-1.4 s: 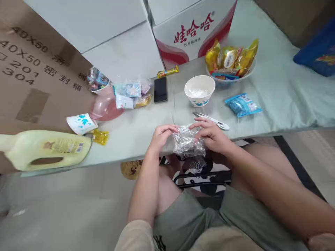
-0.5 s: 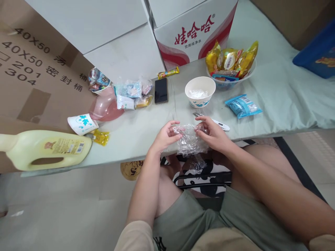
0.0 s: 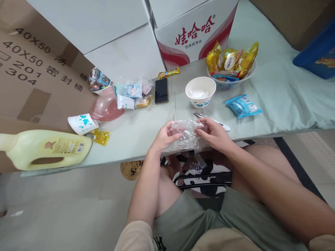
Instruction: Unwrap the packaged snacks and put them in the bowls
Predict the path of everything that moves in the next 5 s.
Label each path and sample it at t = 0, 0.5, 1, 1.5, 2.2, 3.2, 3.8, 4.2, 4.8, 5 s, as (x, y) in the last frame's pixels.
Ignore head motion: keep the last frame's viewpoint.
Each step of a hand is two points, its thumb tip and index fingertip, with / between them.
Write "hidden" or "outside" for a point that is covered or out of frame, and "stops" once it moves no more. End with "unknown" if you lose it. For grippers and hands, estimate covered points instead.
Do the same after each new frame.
left hand: (183, 134)/(179, 125) (183, 132)/(181, 129) (183, 132)/(181, 130) (183, 132)/(181, 130) (185, 132)/(182, 132) (176, 130)/(173, 125) (177, 132)/(174, 129) (177, 132)/(173, 126) (177, 130)/(175, 129) (178, 130)/(175, 130)
right hand: (195, 131)/(195, 124) (195, 132)/(195, 131) (195, 133)/(196, 135) (195, 133)/(196, 136) (194, 136)/(194, 139) (198, 128)/(195, 127) (197, 128)/(198, 125) (194, 130)/(197, 120) (202, 130)/(199, 123) (201, 130)/(199, 122)

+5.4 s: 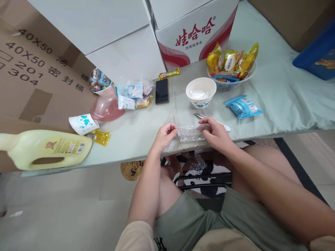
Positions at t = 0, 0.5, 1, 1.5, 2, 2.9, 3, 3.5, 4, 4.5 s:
clear plastic wrap: (191, 132) (189, 132) (184, 129) (187, 133) (189, 135) (195, 135) (197, 130) (192, 111) (205, 85) (207, 89)
left hand: (180, 130)/(176, 131) (179, 130)/(176, 131) (180, 128)/(176, 121) (187, 130)/(181, 124) (188, 130)/(183, 127) (187, 126)/(188, 130) (195, 129)/(190, 123) (195, 115)/(186, 116) (201, 86)/(202, 83) (203, 90)/(202, 93)
right hand: (204, 132)/(199, 125) (201, 128)/(198, 122) (197, 138)/(191, 139) (188, 148)/(182, 145) (190, 136)/(188, 129) (198, 129)/(201, 133) (198, 131)/(199, 126) (212, 116)/(209, 113) (198, 123)/(195, 125) (199, 124)/(195, 125)

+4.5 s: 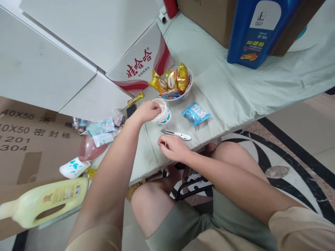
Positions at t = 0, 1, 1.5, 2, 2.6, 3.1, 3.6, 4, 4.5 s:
clear plastic wrap: (162, 110) (157, 114) stops
white bowl of yellow snack packets: (173, 84) (165, 88) (178, 61) (167, 41) stops
pink translucent bowl: (92, 147) (92, 147) (92, 147) (92, 147) (92, 147) (89, 150) (74, 153) (57, 124) (153, 85)
left hand: (159, 112)/(158, 116) (148, 144)/(148, 149) (145, 143)/(147, 148) (141, 141)/(144, 147) (138, 140)/(137, 150) unknown
right hand: (161, 145)/(159, 147) (176, 110)/(171, 105) (189, 71)/(189, 67) (185, 70)/(189, 59) (148, 109)/(144, 107) (97, 163)/(102, 160) (80, 162)/(92, 158) (63, 137)/(81, 131) (179, 96)/(180, 99)

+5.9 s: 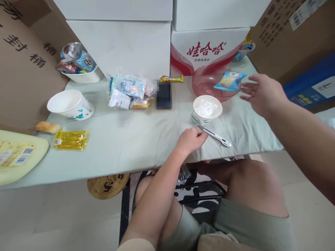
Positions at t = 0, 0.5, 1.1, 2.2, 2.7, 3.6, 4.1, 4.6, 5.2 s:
light blue snack packet: (230, 82) (215, 88) stops
clear plastic wrap: (150, 87) (150, 87) (152, 88) (153, 88) (180, 109) (206, 131) (193, 125) (187, 131) (190, 121)
pink and dark blue snack packets: hidden hidden hidden (152, 89) (180, 110) (204, 131) (191, 125) (188, 130) (188, 119)
white utility knife: (215, 136) (215, 136) (215, 136) (215, 136) (215, 136) (215, 136) (215, 136) (207, 128) (212, 131)
left hand: (205, 135)/(197, 142) (206, 135)/(205, 131) (204, 137)/(200, 145) (204, 138)/(200, 146) (191, 117)/(196, 117) (206, 131)/(198, 123) (193, 129)/(192, 125) (187, 133)/(189, 126) (195, 127)/(183, 116)
right hand: (248, 82)/(246, 80) (162, 116)/(156, 113) (163, 100)/(157, 96) (162, 90)/(156, 88) (194, 143)/(185, 138) (220, 140)/(210, 138) (201, 142)/(191, 137) (211, 127)/(206, 125) (216, 134)/(214, 132)

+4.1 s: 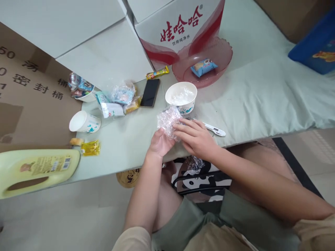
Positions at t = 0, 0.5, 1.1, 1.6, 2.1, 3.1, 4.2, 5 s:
clear plastic wrap: (169, 122) (167, 128) (170, 117) (170, 117) (171, 117) (171, 118) (180, 134) (179, 130)
pink and dark blue snack packets: (169, 122) (169, 127) (166, 116) (167, 116) (168, 117) (171, 119) (182, 128) (185, 124)
white utility knife: (214, 130) (194, 120) (202, 122) (187, 118) (190, 123) (198, 107) stops
left hand: (169, 128)/(172, 121) (166, 132)/(171, 122) (174, 124)/(164, 113) (179, 128)/(165, 118) (180, 127)/(168, 117) (170, 120)/(159, 115) (171, 132)/(166, 126) (170, 122)/(165, 122)
right hand: (182, 138)/(172, 135) (196, 119)/(192, 117) (206, 124)/(205, 121) (194, 123)/(192, 130) (189, 128)/(193, 126) (191, 131)/(182, 119) (198, 128)/(194, 121) (194, 129)/(185, 118)

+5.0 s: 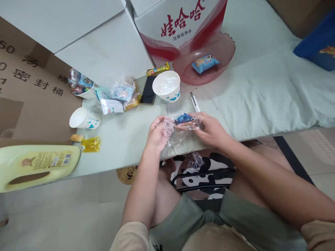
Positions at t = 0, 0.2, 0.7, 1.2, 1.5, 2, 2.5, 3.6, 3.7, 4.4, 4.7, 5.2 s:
clear plastic wrap: (178, 128) (174, 127) (172, 133) (175, 135) (172, 137) (181, 144) (180, 142) (185, 151) (179, 149) (175, 151) (167, 153) (170, 145)
pink and dark blue snack packets: (185, 122) (182, 121) (200, 123) (200, 67) stops
left hand: (170, 120)/(165, 120) (166, 117)/(163, 117) (158, 124)/(157, 124) (162, 123)/(161, 126) (159, 121)/(164, 123) (168, 133)/(170, 134) (151, 121)/(154, 124) (156, 165)/(156, 167) (155, 162)/(153, 163) (138, 144)/(142, 144) (146, 141)/(147, 150) (144, 140)/(144, 141)
right hand: (193, 127)/(185, 116) (189, 129)/(181, 118) (201, 131)/(201, 122) unknown

